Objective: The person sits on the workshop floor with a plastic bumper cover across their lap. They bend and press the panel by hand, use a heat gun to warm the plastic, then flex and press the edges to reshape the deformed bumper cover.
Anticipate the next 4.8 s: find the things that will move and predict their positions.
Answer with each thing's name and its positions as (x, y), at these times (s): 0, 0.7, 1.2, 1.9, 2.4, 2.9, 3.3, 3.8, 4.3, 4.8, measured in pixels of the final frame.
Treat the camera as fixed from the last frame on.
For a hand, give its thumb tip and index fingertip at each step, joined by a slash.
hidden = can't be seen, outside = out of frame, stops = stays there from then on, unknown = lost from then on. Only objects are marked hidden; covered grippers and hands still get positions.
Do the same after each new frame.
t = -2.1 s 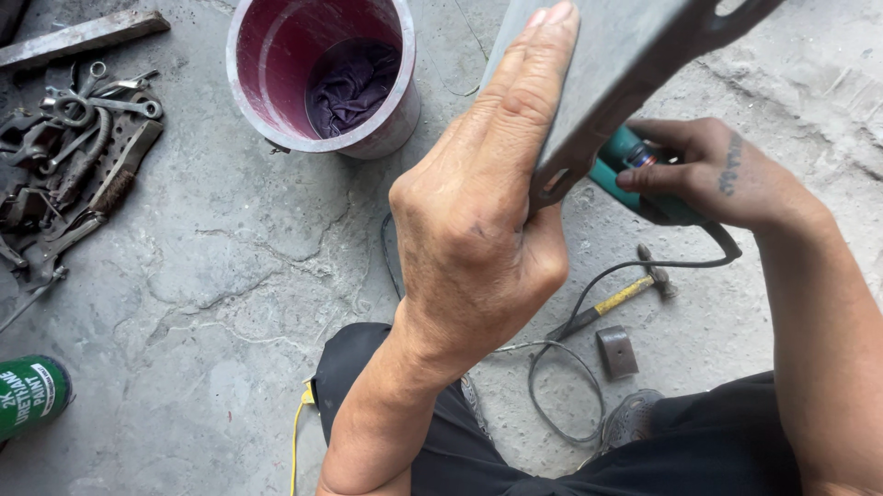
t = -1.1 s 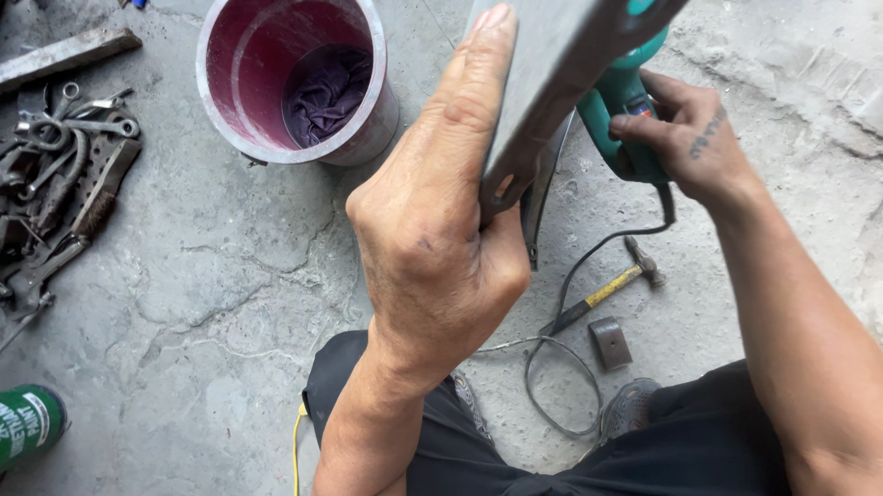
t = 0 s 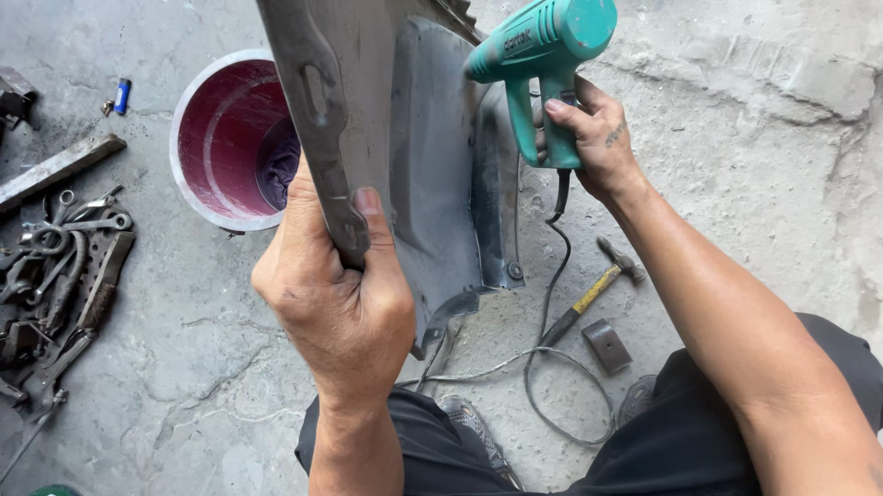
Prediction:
gray plastic bumper cover: (393, 145) (386, 145) (365, 141) (363, 141) (367, 142) (368, 134) (368, 140) stops
teal heat gun: (545, 58) (551, 57) (544, 59) (541, 81) (535, 77) (544, 52) (548, 68) (535, 75) (552, 55) (544, 53)
left hand: (358, 188)/(329, 132) (352, 192)/(347, 167) (328, 182)/(323, 166) (331, 176)/(328, 170) (334, 179)/(328, 154) (337, 182)/(332, 167) (337, 177)/(332, 162) (341, 181)/(323, 140) (344, 185)/(328, 151) (343, 183)/(335, 155)
right hand: (554, 105)/(547, 85) (566, 99)/(556, 88) (565, 103)/(556, 92) (555, 120)/(547, 107) (548, 121)/(539, 103) (542, 98)/(538, 78) (554, 113)/(547, 98) (540, 125)/(534, 100) (557, 93)/(550, 77) (549, 91)/(544, 70)

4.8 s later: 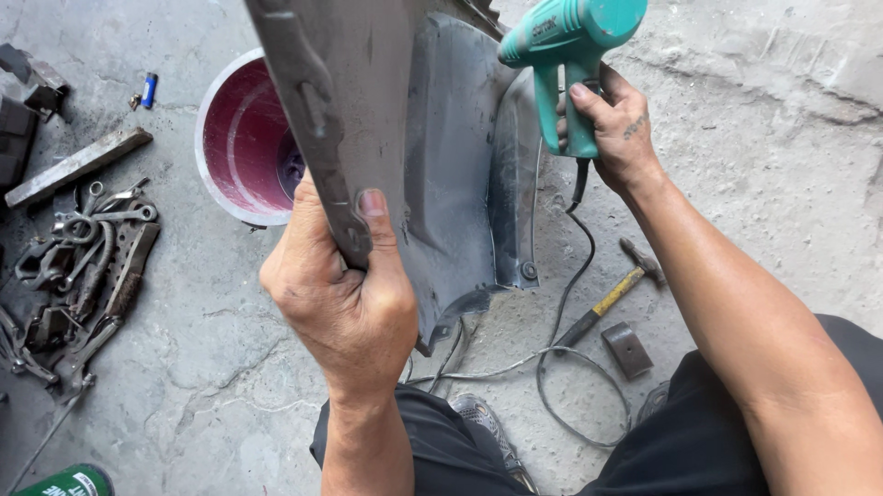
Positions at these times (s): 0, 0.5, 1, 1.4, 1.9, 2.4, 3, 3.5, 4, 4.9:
gray plastic bumper cover: (393, 149) (392, 154) (402, 148) (401, 128) (406, 128) (361, 184) (351, 234) (350, 241) (286, 191) (260, 196)
teal heat gun: (573, 48) (556, 95) (555, 79) (553, 115) (550, 121) (575, 60) (606, 159) (626, 163) (630, 143) (630, 143)
yellow-handled hammer: (614, 293) (614, 293) (614, 293) (614, 293) (614, 293) (614, 293) (614, 293) (614, 293) (649, 289) (484, 152)
left hand: (368, 189)/(362, 160) (364, 191)/(316, 113) (377, 221)/(334, 130) (382, 220)/(332, 131) (379, 223)/(332, 131) (317, 210)/(299, 183) (251, 238)/(245, 229) (248, 277)/(245, 268) (245, 246)/(229, 238) (297, 309)/(287, 299)
right hand: (577, 88)/(572, 66) (588, 134)/(576, 116) (586, 109)/(567, 101) (588, 142)/(572, 128) (577, 144)/(565, 123) (609, 94)/(584, 99) (613, 143)/(607, 148) (644, 211)/(650, 179) (650, 283)/(679, 273) (497, 160)/(492, 173)

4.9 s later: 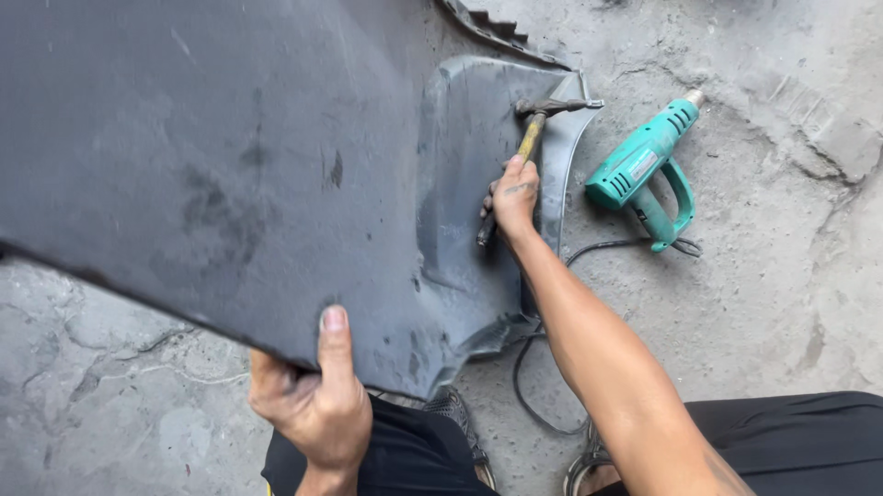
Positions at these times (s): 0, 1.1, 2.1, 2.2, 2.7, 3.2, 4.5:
gray plastic bumper cover: (297, 165) (274, 172) (727, 59) (703, 79) (481, 117) (455, 198) (325, 247)
yellow-handled hammer: (524, 152) (521, 182) hidden hidden (549, 121) (525, 205) hidden
left hand: (330, 316)/(314, 301) (366, 323)/(366, 325) (441, 324)/(467, 268) (445, 322)/(472, 271) (390, 306)/(383, 254) (395, 311)/(369, 268) (330, 425)/(295, 418)
right hand: (518, 157)/(507, 169) (514, 188)/(511, 203) (578, 126)/(568, 91) (576, 108)/(562, 73) (578, 143)/(555, 110) (587, 229)/(547, 195) (562, 262)/(559, 247)

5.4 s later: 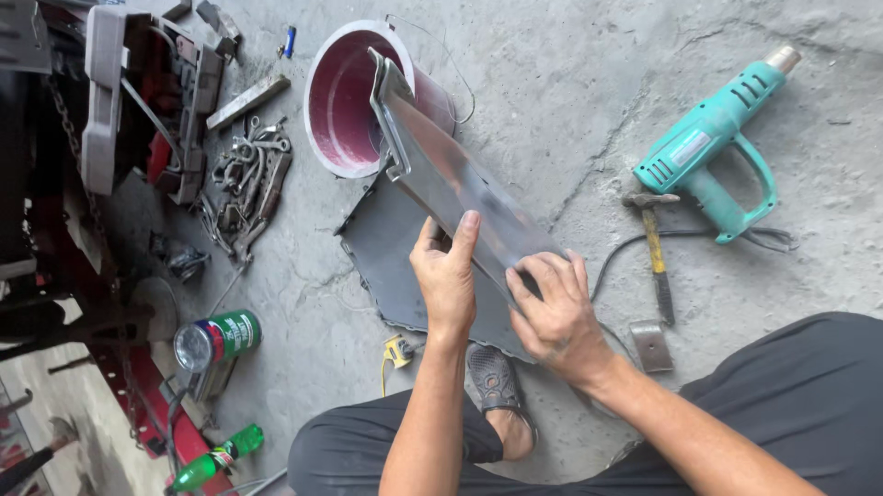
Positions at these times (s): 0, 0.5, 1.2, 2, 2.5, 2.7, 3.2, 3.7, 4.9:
gray plastic bumper cover: (455, 227) (479, 238) (484, 246) (487, 255) (476, 262) (467, 283) (464, 271) stops
left hand: (463, 217)/(463, 200) (469, 211)/(470, 204) (477, 208)/(481, 203) (463, 216)/(463, 199) (474, 258)/(480, 253) (462, 269)/(479, 272) (472, 290)/(499, 302) (476, 285)/(500, 291) (457, 254)/(464, 259)
right hand: (515, 309)/(512, 272) (527, 228)/(520, 219) (517, 209)/(501, 201) (512, 210)/(501, 203) (518, 253)/(496, 231) (515, 271)/(497, 244) (526, 272)/(514, 254) (530, 272)/(511, 256) (504, 267)/(491, 249)

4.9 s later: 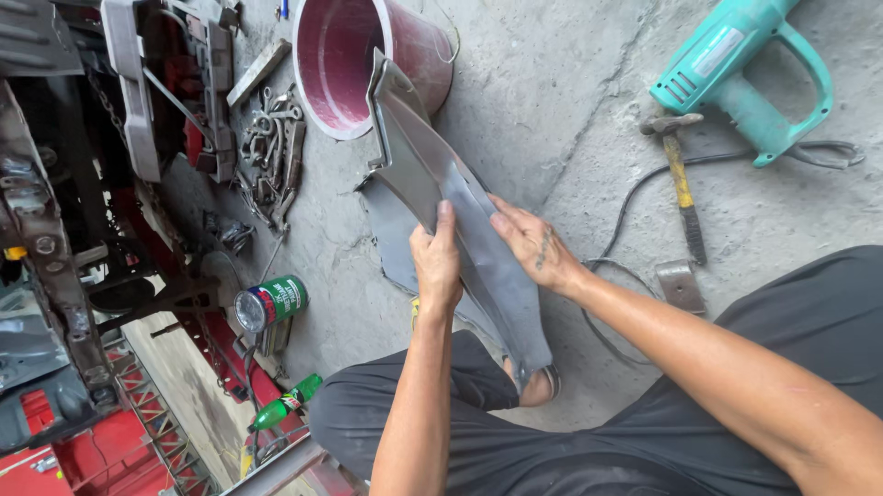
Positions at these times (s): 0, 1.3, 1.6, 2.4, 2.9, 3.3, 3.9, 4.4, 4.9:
gray plastic bumper cover: (453, 220) (462, 237) (450, 239) (359, 276) (354, 288) (462, 206) (495, 217) (488, 216) (484, 214)
left hand: (448, 206)/(461, 210) (441, 205)/(449, 213) (466, 206)/(469, 211) (264, 276)/(299, 263) (255, 300)/(293, 267) (493, 160)/(516, 148) (598, 104)/(585, 123) (626, 100)/(611, 115) (590, 75)/(565, 53)
right hand: (496, 215)/(489, 196) (480, 200)/(474, 185) (495, 199)/(492, 186) (441, 310)/(419, 262) (429, 324)/(403, 267) (514, 198)/(542, 119) (618, 126)/(634, 108) (632, 135)/(639, 127) (637, 128)/(641, 118)

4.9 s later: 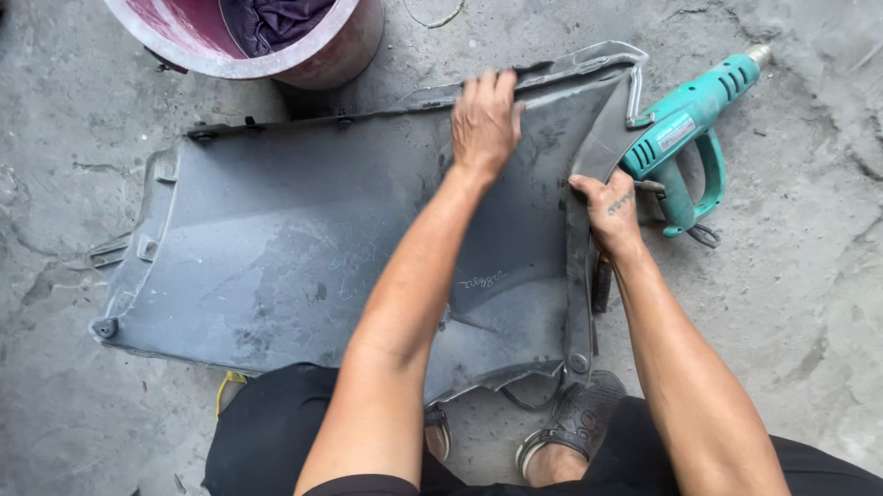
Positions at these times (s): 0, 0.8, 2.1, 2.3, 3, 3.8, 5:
gray plastic bumper cover: (379, 234) (396, 244) (387, 249) (395, 248) (445, 245) (417, 368) outside
left hand: (529, 111)/(516, 78) (554, 154)/(554, 62) (540, 148)/(565, 58) (547, 184)/(570, 72) (593, 238)/(558, 172) (356, 349)/(350, 289) unknown
right hand: (579, 178)/(575, 168) (587, 202)/(584, 188) (602, 190)/(591, 178) (597, 199)/(589, 184) (566, 239)/(583, 190) (494, 355)/(450, 273) (606, 116)/(565, 111)

